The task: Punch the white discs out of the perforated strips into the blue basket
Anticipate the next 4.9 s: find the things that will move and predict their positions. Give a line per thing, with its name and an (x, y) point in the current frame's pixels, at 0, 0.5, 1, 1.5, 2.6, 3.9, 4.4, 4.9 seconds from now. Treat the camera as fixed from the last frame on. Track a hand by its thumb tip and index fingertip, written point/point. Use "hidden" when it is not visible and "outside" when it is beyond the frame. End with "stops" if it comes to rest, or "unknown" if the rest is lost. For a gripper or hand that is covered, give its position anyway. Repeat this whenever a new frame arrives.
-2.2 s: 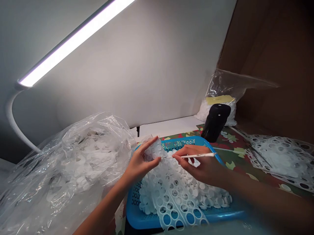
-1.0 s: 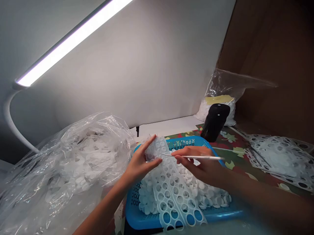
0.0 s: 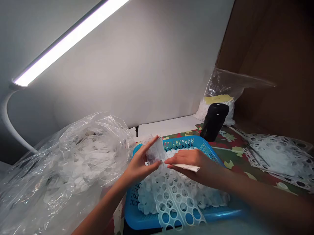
white craft knife: (183, 166) (190, 160) (190, 162) (191, 161) (186, 164) (185, 160) (182, 159) (181, 162)
translucent perforated strip: (171, 187) (171, 187) (171, 188) (171, 189) (171, 189) (171, 190) (170, 191) (172, 194)
left hand: (161, 161)/(158, 136) (161, 156)/(156, 136) (162, 158)/(158, 139) (159, 154)/(162, 151) (159, 156)/(160, 154) (159, 155)/(159, 152) (159, 154)/(158, 150) (163, 164)/(165, 159)
right hand: (172, 167)/(165, 167) (175, 160)/(168, 159) (175, 162)/(168, 162) (177, 163)/(171, 166) (174, 167)/(166, 167) (174, 163)/(167, 164) (173, 164)/(171, 170) (172, 167)/(170, 173)

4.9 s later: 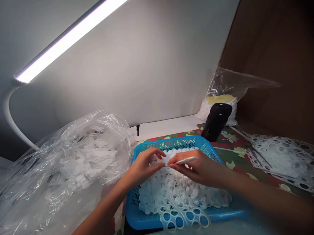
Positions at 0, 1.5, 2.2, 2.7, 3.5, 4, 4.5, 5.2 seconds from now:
white craft knife: (183, 161) (197, 145) (195, 147) (193, 147) (202, 155) (194, 165) (206, 148) (195, 153)
translucent perforated strip: (174, 193) (182, 182) (176, 183) (174, 183) (169, 186) (170, 188) (169, 187) (163, 179)
left hand: (164, 163)/(166, 158) (166, 155)/(171, 158) (161, 150)/(159, 147) (165, 153)/(166, 148) (164, 156)/(157, 135) (166, 159)/(161, 138) (164, 155)/(157, 135) (160, 152)/(154, 134)
right hand: (174, 167)/(172, 172) (181, 144)/(186, 143) (179, 146)/(183, 145) (178, 146)/(180, 143) (180, 157)/(174, 159) (176, 165)/(165, 161) (185, 150)/(180, 152) (177, 153)/(169, 150)

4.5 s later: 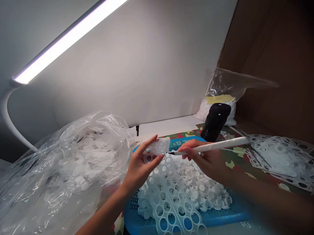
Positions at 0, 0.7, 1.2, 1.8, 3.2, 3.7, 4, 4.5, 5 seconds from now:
white craft knife: (205, 148) (194, 153) (194, 157) (190, 161) (196, 158) (192, 159) (190, 161) (194, 172) (197, 165)
translucent perforated strip: (168, 188) (162, 180) (163, 181) (165, 182) (163, 182) (163, 182) (164, 183) (163, 182) (162, 182)
left hand: (163, 156)/(157, 136) (160, 153)/(153, 135) (164, 159)/(160, 138) (161, 158)/(164, 145) (160, 157)/(159, 138) (161, 158)/(160, 138) (166, 162)/(167, 143) (162, 155)/(161, 146) (160, 153)/(157, 141)
right hand: (184, 150)/(179, 152) (177, 153)/(168, 150) (176, 157)/(166, 154) (174, 162)/(165, 162) (177, 159)/(171, 159) (176, 160)/(168, 159) (174, 162)/(167, 162) (174, 169)/(164, 165) (178, 164)/(169, 159)

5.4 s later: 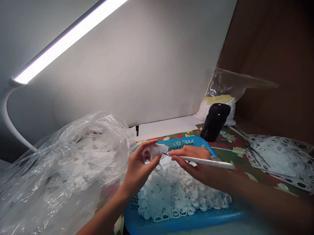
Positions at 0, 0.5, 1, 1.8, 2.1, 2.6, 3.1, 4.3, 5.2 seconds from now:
white craft knife: (197, 161) (199, 160) (195, 161) (196, 168) (195, 173) (195, 178) (206, 167) (207, 169) (194, 168)
left hand: (161, 154)/(158, 142) (161, 155)/(160, 144) (161, 156)/(162, 142) (162, 155)/(165, 146) (164, 157)/(167, 150) (160, 154)/(159, 148) (156, 152)/(154, 150) (159, 153)/(156, 153) (162, 156)/(160, 154)
right hand: (177, 159)/(170, 156) (178, 159)/(170, 158) (177, 159)/(171, 159) (176, 161)/(166, 157) (173, 165)/(165, 164) (173, 170)/(164, 166) (181, 163)/(174, 162) (181, 165)/(175, 164) (175, 165)/(167, 163)

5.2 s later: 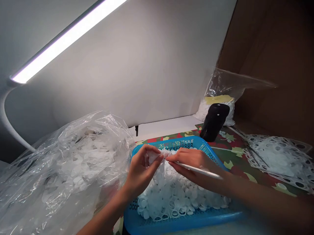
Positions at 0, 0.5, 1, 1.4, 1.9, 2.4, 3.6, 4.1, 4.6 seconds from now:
white craft knife: (193, 168) (200, 170) (207, 174) (210, 185) (217, 163) (205, 157) (200, 167) (196, 166) (197, 164)
left hand: (162, 157)/(159, 154) (156, 152)/(151, 146) (148, 146)/(159, 145) (161, 153)/(166, 157) (161, 152)/(160, 147) (165, 158)/(168, 152) stops
right hand: (174, 165)/(166, 164) (176, 159)/(167, 156) (181, 159)/(174, 156) (180, 174)/(174, 174) (188, 161)/(185, 164) (181, 159)/(180, 161) (177, 164)/(176, 166) (175, 163)/(173, 165) (176, 160)/(175, 163)

